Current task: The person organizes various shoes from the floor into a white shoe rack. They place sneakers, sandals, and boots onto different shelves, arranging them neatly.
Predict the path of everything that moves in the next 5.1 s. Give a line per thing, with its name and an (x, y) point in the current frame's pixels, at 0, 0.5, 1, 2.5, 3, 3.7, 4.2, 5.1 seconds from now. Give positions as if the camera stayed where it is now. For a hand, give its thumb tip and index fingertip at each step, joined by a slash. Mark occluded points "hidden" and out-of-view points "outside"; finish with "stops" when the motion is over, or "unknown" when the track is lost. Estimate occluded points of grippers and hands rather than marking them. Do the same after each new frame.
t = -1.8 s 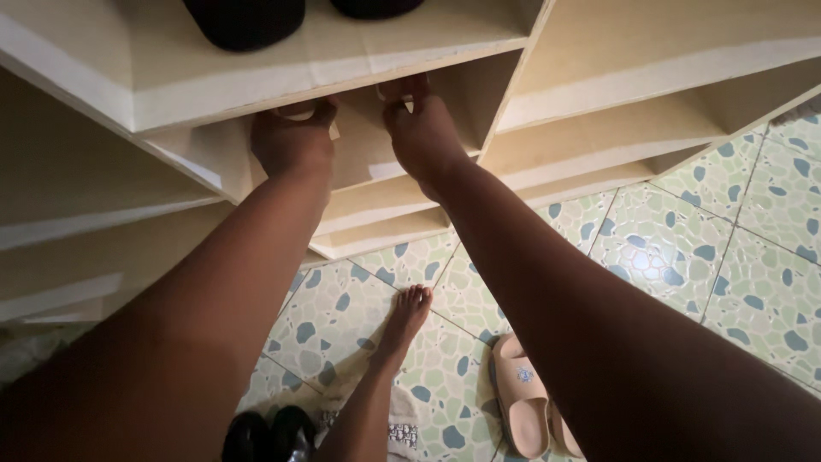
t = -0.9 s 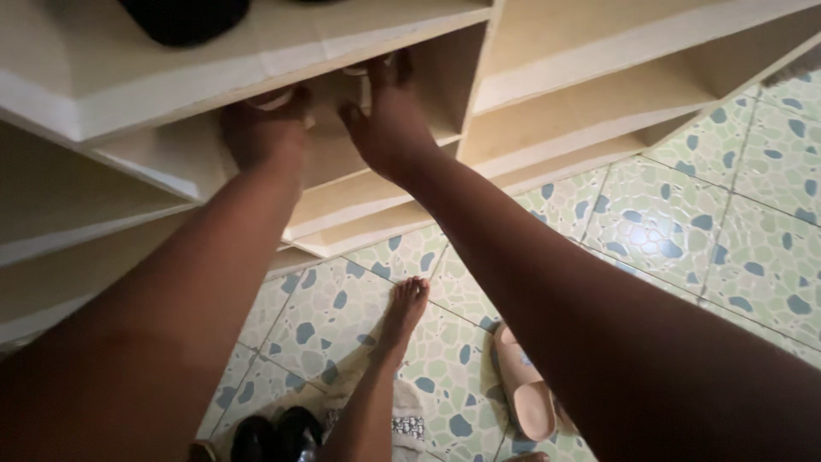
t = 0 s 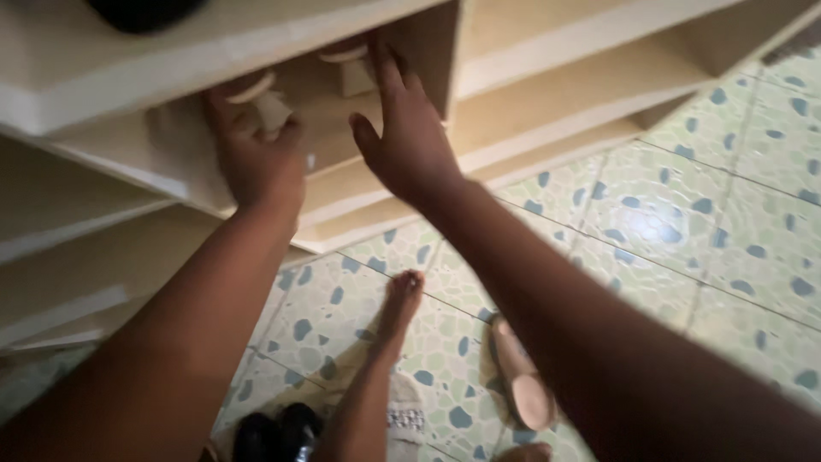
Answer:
pink foam slide: (520, 379) (520, 379) (619, 313) hidden hidden hidden hidden hidden
pink foam slide: (559, 417) (559, 417) (673, 299) hidden hidden hidden hidden hidden
left hand: (298, 126)/(208, 83) (503, 322)/(480, 288) (554, 349)/(523, 308) unknown
right hand: (355, 119)/(383, 34) (584, 325)/(593, 312) (617, 334)/(635, 312) unknown

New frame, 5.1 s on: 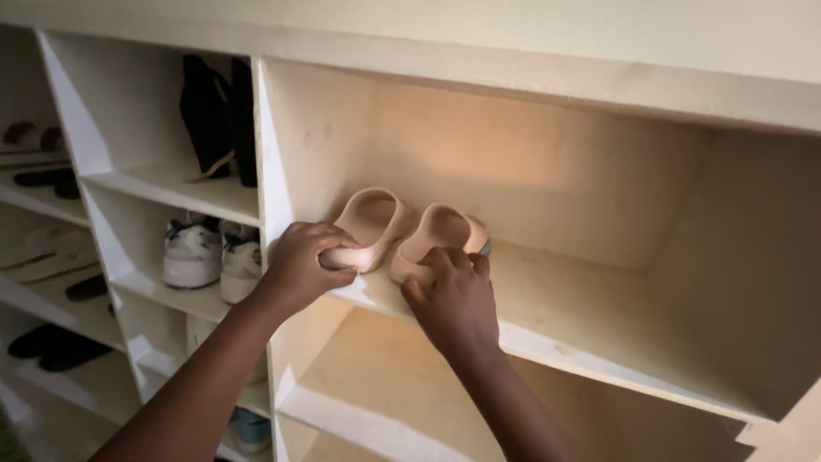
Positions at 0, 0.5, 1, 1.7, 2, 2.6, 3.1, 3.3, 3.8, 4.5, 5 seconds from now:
pink foam slide: (364, 230) (407, 264) stops
pink foam slide: (439, 244) (437, 257) hidden hidden hidden hidden hidden hidden hidden (484, 278) (484, 278)
black leather boot: hidden hidden outside outside outside outside outside outside outside outside (396, 432)
left hand: (351, 275)/(352, 247) (224, 341)/(222, 302) outside outside outside outside outside outside outside outside (394, 391)/(374, 379)
right hand: (413, 282)/(428, 261) (428, 286)/(454, 259) unknown

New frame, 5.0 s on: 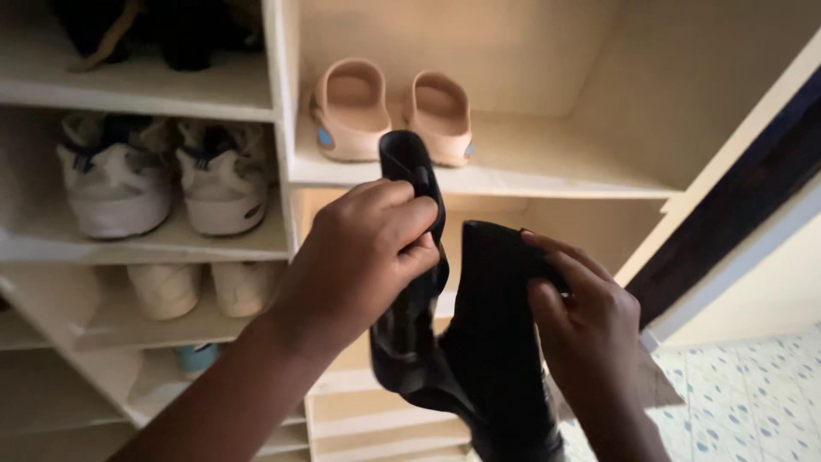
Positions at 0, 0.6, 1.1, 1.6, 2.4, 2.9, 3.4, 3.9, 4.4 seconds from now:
black leather boot: (410, 289) (393, 253) (366, 281) (390, 304) (377, 266) (381, 275) (381, 257) (362, 242) (362, 244)
black leather boot: (498, 346) (506, 284) (492, 271) (448, 271) (449, 262) (449, 262) (439, 252) (433, 245) (430, 243)
left hand: (427, 244)/(405, 238) (400, 207)/(385, 198) (377, 225)/(366, 216) (406, 238)/(397, 233) (382, 260)/(373, 247) (386, 281)/(369, 232) (396, 299)/(364, 261) (381, 282)/(335, 246) (384, 298)/(336, 260)
right hand: (545, 282)/(542, 245) (569, 221)/(566, 202) (532, 239)/(535, 233) (459, 261)/(486, 238) (346, 349)/(379, 282) (368, 353)/(401, 292) (400, 305)/(452, 259) (412, 283)/(451, 237) (414, 281)/(453, 239)

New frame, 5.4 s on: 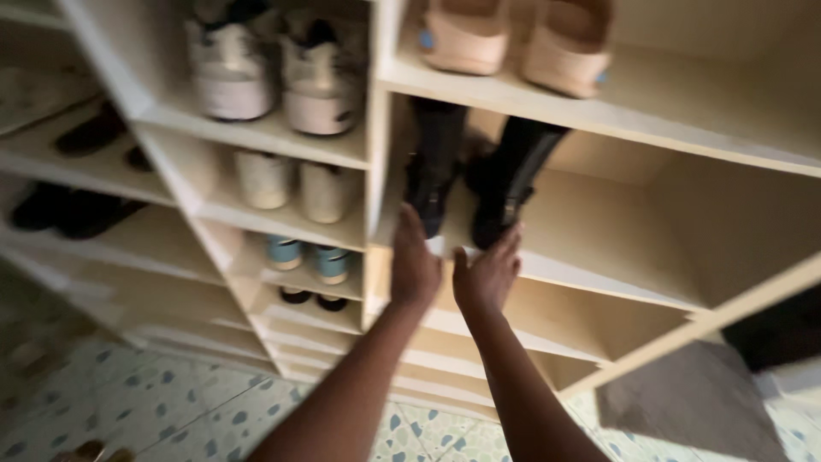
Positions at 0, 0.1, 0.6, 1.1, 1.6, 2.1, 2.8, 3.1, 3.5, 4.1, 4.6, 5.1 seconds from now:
fluffy patterned slipper: hidden hidden outside outside outside (273, 438) outside (213, 389) (463, 338) (542, 231) (516, 252) (513, 244)
fluffy patterned slipper: hidden hidden outside outside outside (288, 456) (247, 380) (336, 370) (549, 352) (625, 269) (605, 271) (611, 261)
left hand: (430, 252)/(405, 203) (424, 279)/(411, 233) (136, 457)/(92, 444) outside outside (210, 457)/outside outside (128, 453)/(132, 439) (430, 416)/(442, 384) (651, 251)/(619, 229) (640, 253)/(597, 226) (611, 305)/(610, 270)
right hand: (461, 251)/(519, 222) (443, 274)/(493, 241) (261, 398)/(263, 373) outside outside outside/(231, 443) (177, 417)/(170, 368) (290, 408)/(283, 346) (553, 382)/(580, 326) (677, 254)/(700, 228) (680, 260)/(696, 235) (662, 300)/(681, 264)

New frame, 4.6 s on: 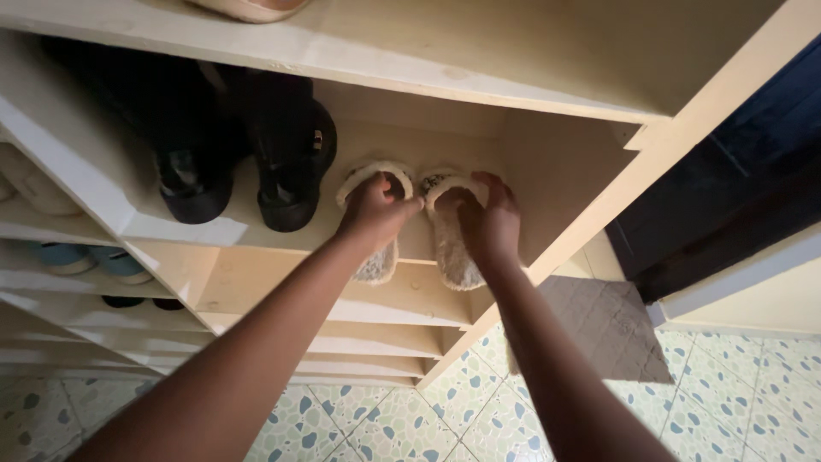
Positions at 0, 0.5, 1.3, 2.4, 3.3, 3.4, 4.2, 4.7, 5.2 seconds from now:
fluffy patterned slipper: (377, 216) (374, 207) (393, 177) hidden hidden hidden hidden hidden hidden
fluffy patterned slipper: (452, 225) (456, 214) (468, 184) hidden hidden hidden hidden hidden hidden
left hand: (421, 202)/(391, 179) (394, 258)/(392, 223) (414, 224)/(408, 185) outside outside outside outside outside outside
right hand: (465, 205)/(478, 178) (443, 247)/(455, 209) (441, 210)/(453, 188) outside outside outside outside outside outside

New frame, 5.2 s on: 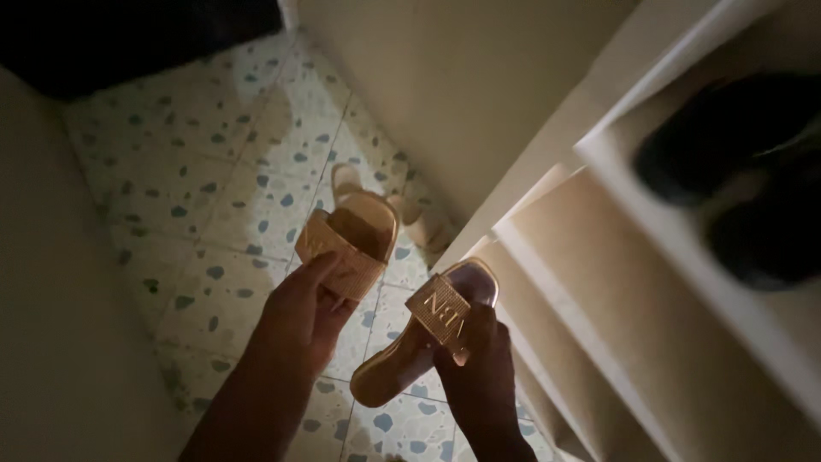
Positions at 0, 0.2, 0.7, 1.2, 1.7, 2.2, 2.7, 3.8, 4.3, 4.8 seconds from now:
gold ZABN sandal: (344, 254) (498, 219) hidden hidden hidden hidden hidden hidden hidden hidden
gold ZABN sandal: (426, 331) (516, 340) outside hidden hidden hidden hidden hidden hidden hidden
left hand: (334, 265)/(340, 258) (483, 325)/(468, 243) unknown
right hand: (442, 354)/(467, 313) (530, 392)/(588, 316) unknown

